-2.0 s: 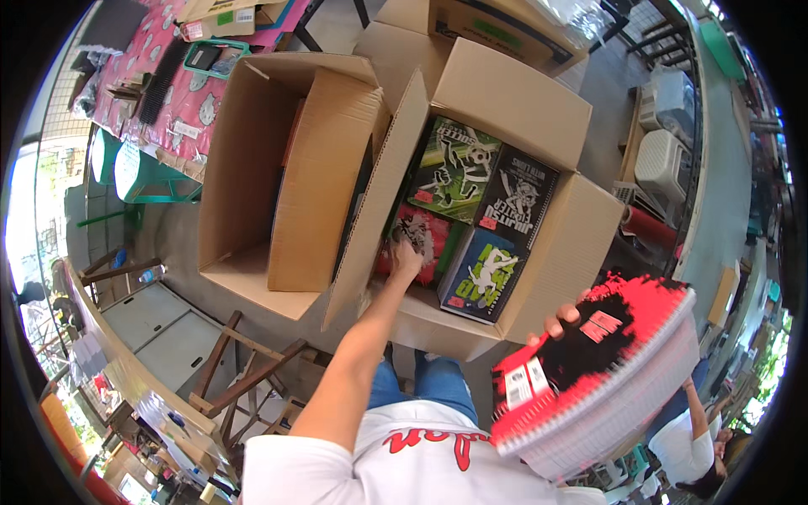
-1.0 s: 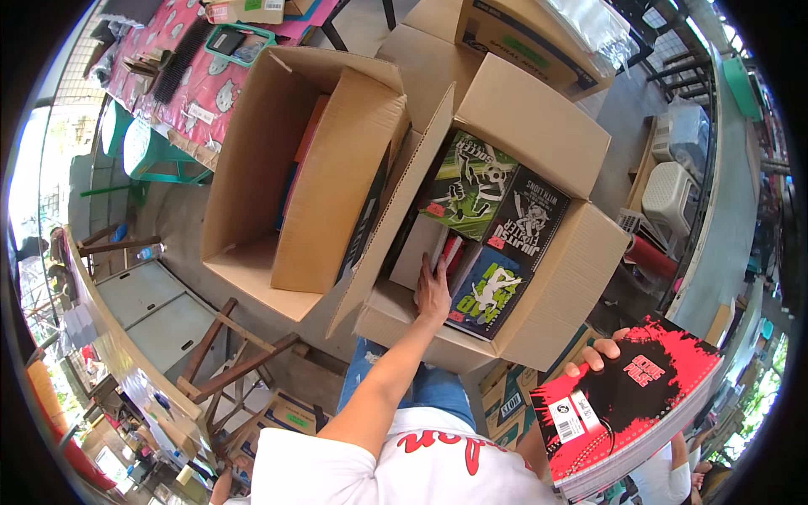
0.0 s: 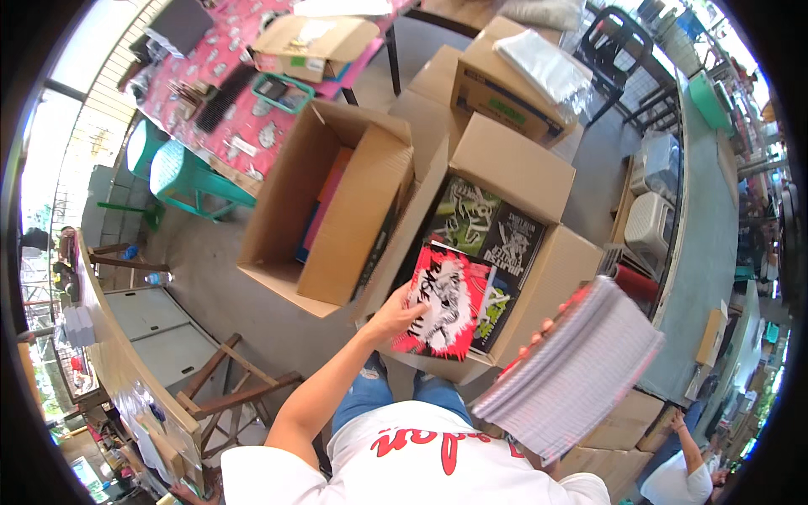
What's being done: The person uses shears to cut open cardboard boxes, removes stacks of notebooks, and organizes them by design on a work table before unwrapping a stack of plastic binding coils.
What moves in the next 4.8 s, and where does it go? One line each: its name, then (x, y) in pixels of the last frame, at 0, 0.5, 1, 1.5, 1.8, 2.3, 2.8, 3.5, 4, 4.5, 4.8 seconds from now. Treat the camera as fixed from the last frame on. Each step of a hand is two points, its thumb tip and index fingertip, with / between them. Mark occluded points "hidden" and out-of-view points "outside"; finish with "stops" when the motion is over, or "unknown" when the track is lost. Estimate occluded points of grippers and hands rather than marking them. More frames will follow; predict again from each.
thick stack of red and black notebooks: (571, 369) (278, 426) (134, 416) (73, 330) (63, 305) (67, 336) (79, 361) (87, 359) (70, 340) hidden hidden
thin bunch of red baseball notebooks: (444, 303) (298, 348) hidden hidden hidden hidden hidden hidden hidden hidden hidden
left hand: (430, 307)/(433, 282) (259, 358)/(289, 322) (173, 376)/(191, 354) (107, 339)/(124, 318) (92, 310)/(109, 308) (90, 340)/(94, 334) (93, 341)/(96, 343) (93, 337)/(99, 332) (78, 284)/(78, 276) (134, 287)/(143, 289) (212, 387)/(233, 387)
right hand: (588, 345)/(562, 311) (436, 374)/(416, 335) (180, 363)/(184, 352) (104, 293)/(111, 297) (88, 280)/(93, 280) (81, 320)/(84, 319) (91, 354)/(98, 361) (89, 360)/(94, 373) (118, 270)/(118, 262) (188, 332)/(194, 326) (234, 378)/(242, 375)

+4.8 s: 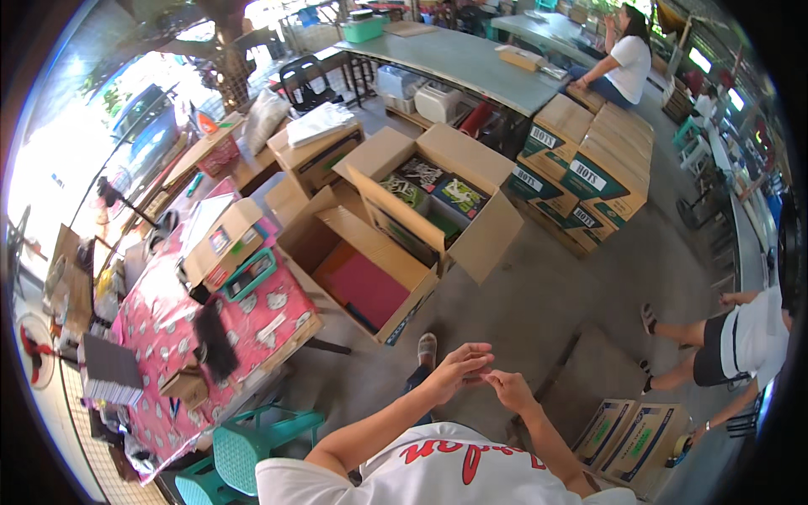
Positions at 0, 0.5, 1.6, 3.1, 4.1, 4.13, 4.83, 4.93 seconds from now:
left hand: (484, 356)/(487, 345) (468, 227)/(462, 233) (445, 228)/(445, 235) (452, 217)/(450, 226) (448, 215)/(447, 228) (448, 215)/(449, 228) (470, 204)/(445, 222) (464, 208)/(445, 222)
right hand: (485, 382)/(484, 377) (504, 295)/(507, 282) (487, 223)/(480, 217) (486, 202)/(476, 189) (487, 202)/(478, 189) (488, 202)/(479, 189) (481, 207)/(475, 191) (477, 206)/(472, 188)

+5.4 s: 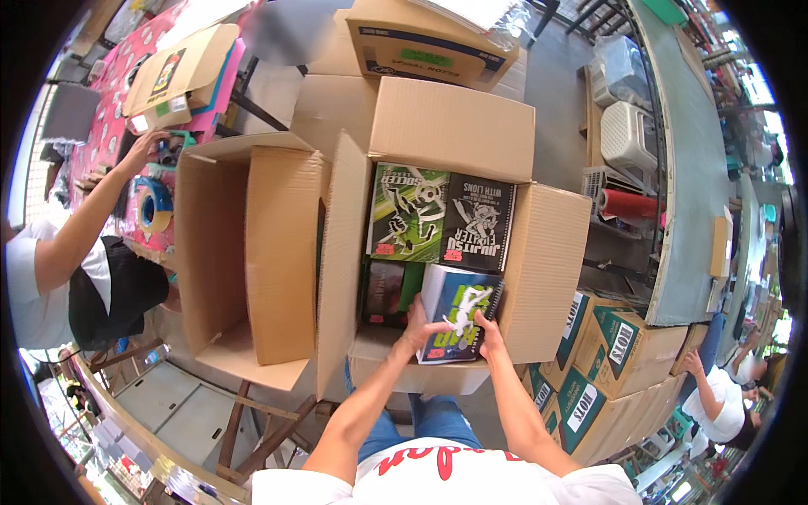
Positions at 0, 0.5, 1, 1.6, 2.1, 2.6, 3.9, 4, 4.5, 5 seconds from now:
stack of blue badminton notebooks: (458, 313) (467, 418) outside outside (127, 504) (112, 461) (118, 464) stops
left hand: (455, 328)/(431, 293) (423, 468)/(427, 385) outside outside outside outside/(137, 485) (125, 479)/(134, 475) (131, 481)/(144, 480) outside outside
right hand: (478, 314)/(475, 306) (517, 480)/(549, 385) outside unknown

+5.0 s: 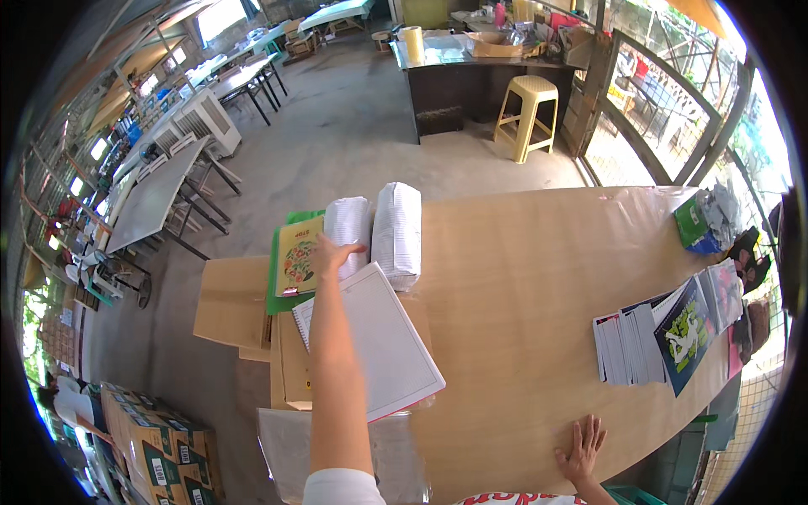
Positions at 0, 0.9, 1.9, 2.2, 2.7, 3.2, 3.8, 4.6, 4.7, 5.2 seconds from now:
white paper-wrapped bundle of coils: (347, 234) (345, 224) (679, 453) (701, 431) (702, 384) (694, 388) (697, 386) (711, 382) (715, 377) (697, 382)
torn white wrapping paper: hidden hidden hidden hidden hidden hidden (704, 376) (722, 374) (725, 372) (706, 386)
left hand: (361, 247)/(320, 236) (365, 245)/(333, 226) (677, 459)/(683, 413) (707, 421)/(724, 392) (688, 415)/(700, 389) (715, 359)/(717, 352) (715, 352)/(714, 350) (719, 376)/(719, 343) (719, 376)/(717, 340) (715, 361)/(708, 352)
right hand: (559, 454)/(578, 424) (553, 449)/(572, 422) (675, 464)/(688, 433) (705, 426)/(705, 406) (708, 375)/(701, 370) (707, 369)/(706, 365) (708, 371)/(704, 373) (728, 369)/(725, 367) (732, 368)/(729, 367) (722, 388)/(717, 385)

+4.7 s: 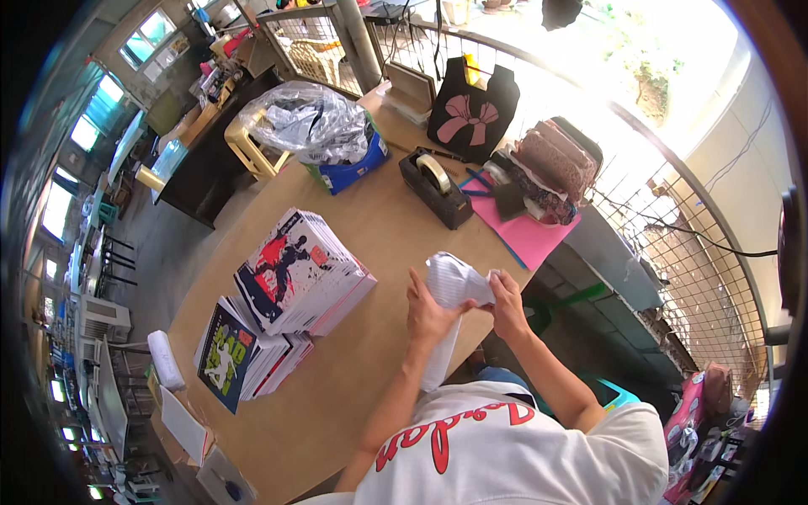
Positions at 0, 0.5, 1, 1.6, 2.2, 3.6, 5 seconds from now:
white paper-wrapped bundle of coils: (444, 316) (445, 320) (443, 320) (484, 319) (461, 331) (439, 304) (437, 314)
torn white wrapping paper: (477, 289) (506, 293) (486, 304) (526, 298) (478, 278) (584, 356) (423, 255)
left hand: (467, 302)/(412, 270) (428, 295)/(432, 279) (469, 284)/(445, 255) (450, 297)/(473, 274) (426, 335)/(459, 292) (411, 340)/(402, 305) (466, 307)/(426, 265)
right hand: (494, 273)/(486, 275) (547, 275)/(534, 276) (500, 304)/(503, 306) (541, 302)/(550, 306) (494, 279)/(497, 281) (623, 315)/(624, 295) (431, 250)/(423, 239)

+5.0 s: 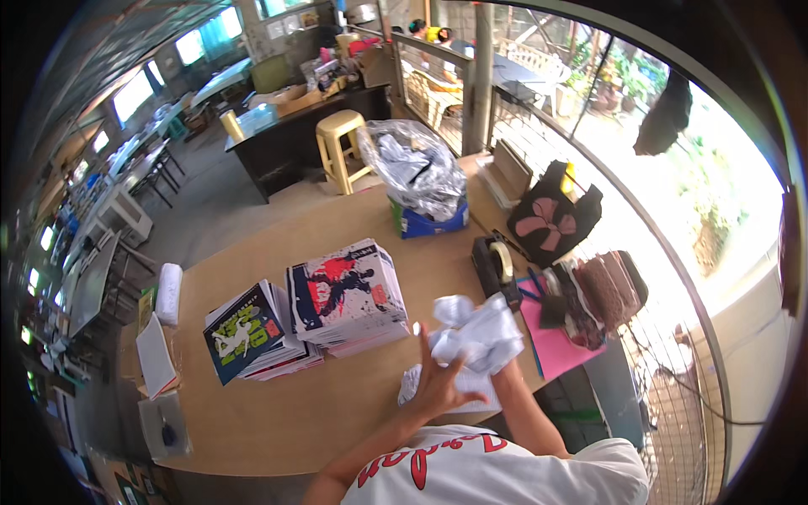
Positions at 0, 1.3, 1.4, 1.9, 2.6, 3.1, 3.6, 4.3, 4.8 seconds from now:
white paper-wrapped bundle of coils: (448, 389) (448, 389) (448, 389) (448, 389) (448, 389) (448, 389) (448, 389) (469, 382) (453, 381)
torn white wrapping paper: (477, 333) (431, 141) (419, 140) (422, 159) (421, 165) hidden hidden hidden hidden
clear plastic bag of paper scraps: (414, 168) (422, 166) (427, 164) (436, 164) (429, 169) (431, 170) (436, 165) stops
left hand: (493, 392)/(481, 345) (409, 171)/(396, 137) (411, 163)/(398, 125) (420, 162)/(400, 129) (413, 175)/(398, 140) (428, 178)/(410, 136) (439, 179)/(405, 131) (441, 417)/(469, 365) (449, 418)/(430, 365)
right hand: (483, 330)/(479, 317) (452, 130)/(433, 128) (426, 142)/(419, 128) (430, 180)/(413, 162) (420, 187)/(405, 152) (420, 193)/(416, 165) (483, 128)/(474, 107) (524, 401)/(534, 394) (485, 374)/(495, 360)

